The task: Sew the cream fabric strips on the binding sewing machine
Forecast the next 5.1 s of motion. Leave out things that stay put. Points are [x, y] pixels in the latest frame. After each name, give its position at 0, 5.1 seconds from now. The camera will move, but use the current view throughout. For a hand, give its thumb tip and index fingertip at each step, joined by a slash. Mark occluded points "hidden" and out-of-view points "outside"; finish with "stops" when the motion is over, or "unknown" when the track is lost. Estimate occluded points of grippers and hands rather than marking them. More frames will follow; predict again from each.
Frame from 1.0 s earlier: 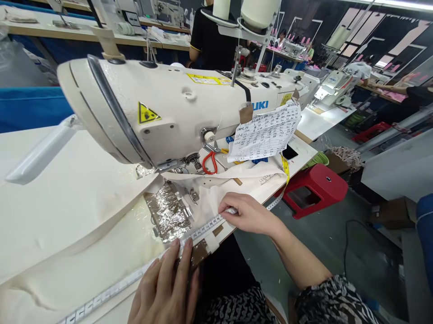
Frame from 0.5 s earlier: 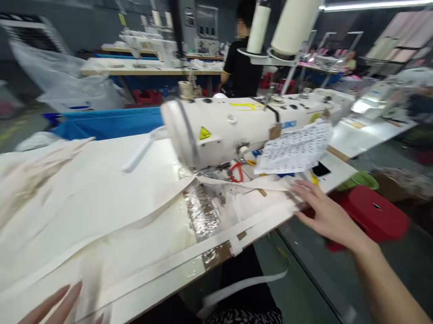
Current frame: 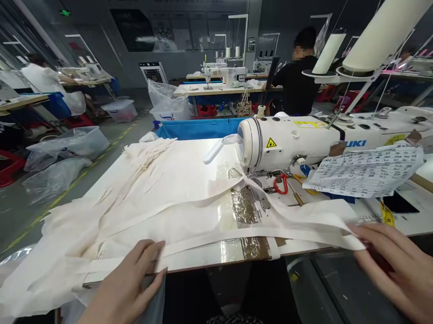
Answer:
left hand: [161, 260]/[162, 251] [251, 206]/[252, 196]

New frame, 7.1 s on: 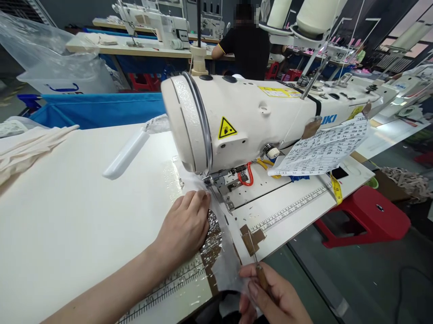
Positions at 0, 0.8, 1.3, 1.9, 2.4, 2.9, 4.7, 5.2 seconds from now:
wooden-handled awl: hidden [254, 270] [245, 255] [237, 266] [226, 210] [223, 209] hidden hidden
cream fabric strip: [229, 248] [225, 238] [222, 228] [215, 220] [209, 209] [208, 209] [234, 247] [239, 257]
left hand: [205, 212]/[209, 196] [211, 213]/[213, 196] [209, 212]/[213, 194] [205, 192]/[206, 193] [205, 193]/[207, 194] [205, 191]/[205, 193] [198, 212]/[212, 198] [197, 206]/[213, 194]

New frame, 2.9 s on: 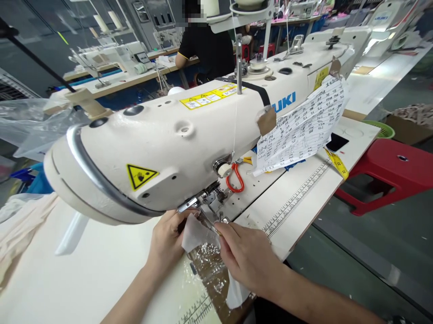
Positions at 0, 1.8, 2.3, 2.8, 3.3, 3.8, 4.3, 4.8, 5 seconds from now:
wooden-handled awl: [215, 230] hidden hidden hidden [251, 261] [235, 247] [225, 239] [214, 255] [195, 282]
cream fabric strip: [200, 236] [238, 268] [244, 279] [245, 296] [235, 288] [224, 281] [220, 274] [207, 277] [203, 290]
left hand: [192, 217]/[195, 216] [191, 242]/[204, 219] [188, 235]/[202, 215] [188, 232]/[202, 215] [188, 229]/[203, 217] [189, 231]/[202, 217] [193, 233]/[202, 220] [192, 229]/[198, 214] [193, 225]/[202, 215]

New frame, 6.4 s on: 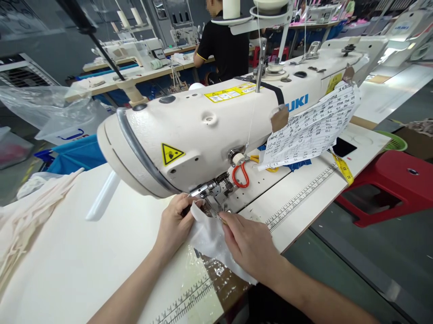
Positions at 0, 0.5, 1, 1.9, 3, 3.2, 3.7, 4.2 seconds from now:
wooden-handled awl: [221, 218] [221, 217] [218, 218] [218, 216] [248, 270] [245, 264] [238, 247] [232, 243]
cream fabric strip: [211, 238] [210, 239] [210, 239] [209, 236] [227, 266] [227, 260] [227, 256] [224, 246]
left hand: [202, 203]/[202, 205] [200, 202]/[202, 205] [198, 207]/[200, 203] [198, 203]/[199, 205] [205, 230]/[212, 210] [206, 229]/[210, 208] [210, 232]/[212, 209] [213, 239]/[216, 216]
right hand: [226, 225]/[218, 215] [227, 224]/[219, 215] [226, 225]/[217, 216] [226, 226]/[218, 214] [261, 273]/[241, 262] [259, 268]/[239, 257] [251, 253]/[235, 243] [242, 248]/[228, 241]

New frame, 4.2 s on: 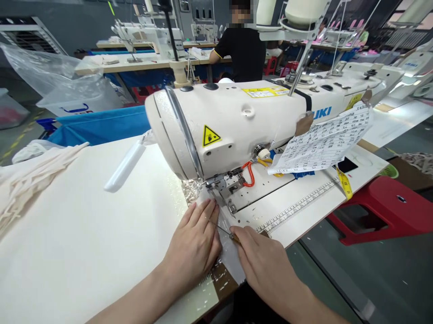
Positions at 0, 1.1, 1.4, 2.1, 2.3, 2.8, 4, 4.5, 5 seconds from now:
wooden-handled awl: [233, 237] [232, 238] [256, 235] [259, 233] [259, 234] [241, 247] hidden hidden hidden
cream fabric strip: [226, 238] [217, 220] [217, 215] [197, 195] [195, 193] [190, 182] [192, 168] stops
left hand: [216, 230]/[220, 209] [217, 224]/[219, 204] [216, 223]/[219, 205] [216, 230]/[220, 207] [217, 229]/[219, 207] [212, 219]/[214, 199] [175, 231]/[186, 212] outside outside
right hand: [243, 242]/[230, 234] [237, 242]/[224, 234] [252, 238]/[243, 237] [253, 237]/[245, 233] [254, 239]/[246, 229] [235, 246]/[222, 237] [219, 238]/[212, 221] unknown

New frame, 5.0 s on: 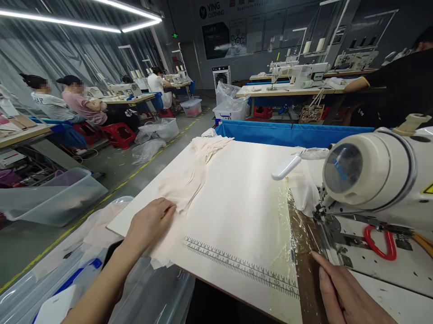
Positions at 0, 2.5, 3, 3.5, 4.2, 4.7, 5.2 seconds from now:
cream fabric strip: [168, 234] [334, 300] [341, 290] [349, 292] [350, 309] [339, 301] [336, 291]
left hand: [173, 205]/[173, 213] [324, 251]/[322, 228] [326, 257]/[327, 238] [327, 258]/[328, 239] [308, 237]/[321, 231] [315, 242]/[323, 229] [320, 243]/[325, 228]

